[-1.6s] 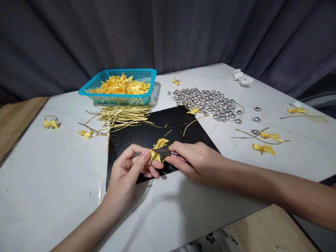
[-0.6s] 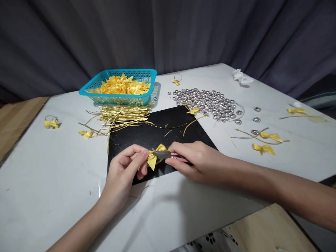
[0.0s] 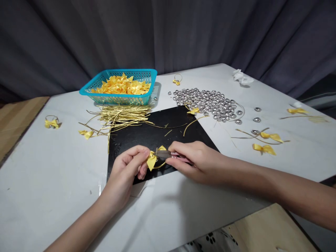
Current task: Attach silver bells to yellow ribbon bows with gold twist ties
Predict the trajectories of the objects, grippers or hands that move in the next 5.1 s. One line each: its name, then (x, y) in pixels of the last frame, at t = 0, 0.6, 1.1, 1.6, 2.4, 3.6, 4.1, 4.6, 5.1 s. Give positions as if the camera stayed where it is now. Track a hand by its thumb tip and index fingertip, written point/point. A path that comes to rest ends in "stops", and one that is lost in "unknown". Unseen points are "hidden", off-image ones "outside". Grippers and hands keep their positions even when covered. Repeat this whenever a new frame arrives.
yellow ribbon bow with bell and gold tie: (154, 157) (154, 157) (154, 156) (155, 157) (156, 154) (161, 157) (163, 160) (163, 166) (162, 154)
pink thread snips: (171, 155) (171, 155) (172, 152) (170, 154) (175, 145) (168, 139) stops
left hand: (151, 148)/(148, 162) (151, 147)/(148, 160) (151, 147)/(148, 161) (151, 148)/(148, 161) (150, 147)/(148, 158) (159, 153)/(159, 168) (161, 154)/(160, 167) (165, 158)/(163, 171) (160, 154)/(156, 150)
right hand: (167, 161)/(176, 162) (166, 163)/(176, 164) (166, 156)/(176, 161) (166, 162)/(179, 164) (169, 148)/(178, 153) (160, 156)/(168, 164) (165, 156)/(160, 152) (168, 158)/(168, 164) (163, 150)/(168, 152)

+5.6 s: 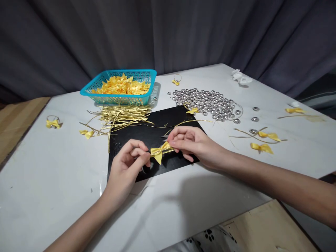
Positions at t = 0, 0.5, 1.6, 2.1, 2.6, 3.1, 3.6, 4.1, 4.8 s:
yellow ribbon bow with bell and gold tie: (160, 151) (158, 153) (159, 141) (159, 142) (159, 142) (160, 141) (158, 142) (140, 142) (147, 146)
left hand: (150, 151)/(146, 152) (156, 151)/(154, 160) (155, 150)/(153, 155) (155, 150)/(154, 156) (152, 147)/(152, 153) (149, 145)/(150, 150) (150, 148)/(150, 151) (143, 142)/(145, 139) (149, 145)/(138, 139)
right hand: (165, 143)/(169, 144) (166, 149)/(167, 147) (166, 139)/(166, 140) (162, 143)/(164, 147) (164, 141)/(166, 146) (163, 147)/(165, 150) (160, 143)/(155, 139) (142, 133)/(145, 136) (148, 139)/(149, 143)

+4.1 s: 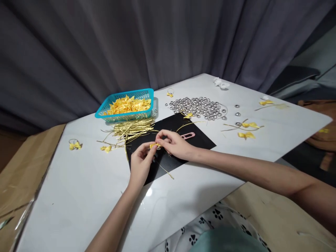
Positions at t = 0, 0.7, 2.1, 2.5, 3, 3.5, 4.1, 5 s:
pink thread snips: (187, 136) (187, 136) (172, 141) (171, 145) stops
right hand: (155, 139)/(157, 142) (161, 143)/(161, 146) (172, 146)/(174, 146) (172, 148)/(177, 150) (172, 147)/(177, 150) (170, 150)/(177, 151) (170, 147)/(178, 150) (172, 150)/(180, 150)

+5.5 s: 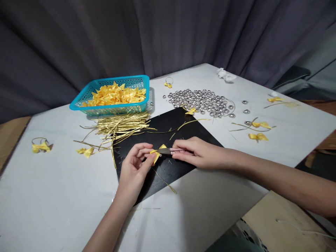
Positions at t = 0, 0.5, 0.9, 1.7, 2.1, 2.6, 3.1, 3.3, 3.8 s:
left hand: (158, 153)/(152, 148) (157, 152)/(150, 147) (158, 152)/(152, 149) (156, 152)/(152, 147) (152, 150)/(152, 148) (153, 151)/(153, 149) stops

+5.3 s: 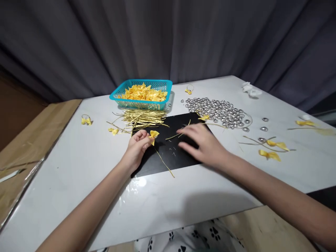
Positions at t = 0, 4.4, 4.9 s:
left hand: (156, 138)/(147, 137) (35, 145)/(34, 146) outside

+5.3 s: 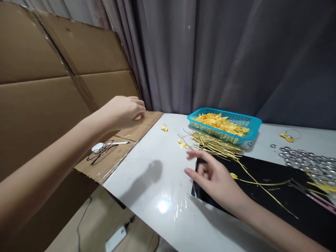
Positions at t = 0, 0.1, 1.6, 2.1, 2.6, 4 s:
yellow ribbon bow with bell and gold tie: (234, 176) (234, 176) (234, 176) (234, 176) (234, 176) (271, 214)
gold twist tie: hidden hidden hidden hidden (180, 167) (268, 196)
left hand: (145, 117)/(139, 120) (161, 126)/(156, 129) unknown
right hand: (185, 168)/(186, 155) (165, 159)/(171, 137) (281, 171)/(274, 175) (281, 173)/(277, 173) (284, 190)/(275, 181) (264, 181)/(261, 184)

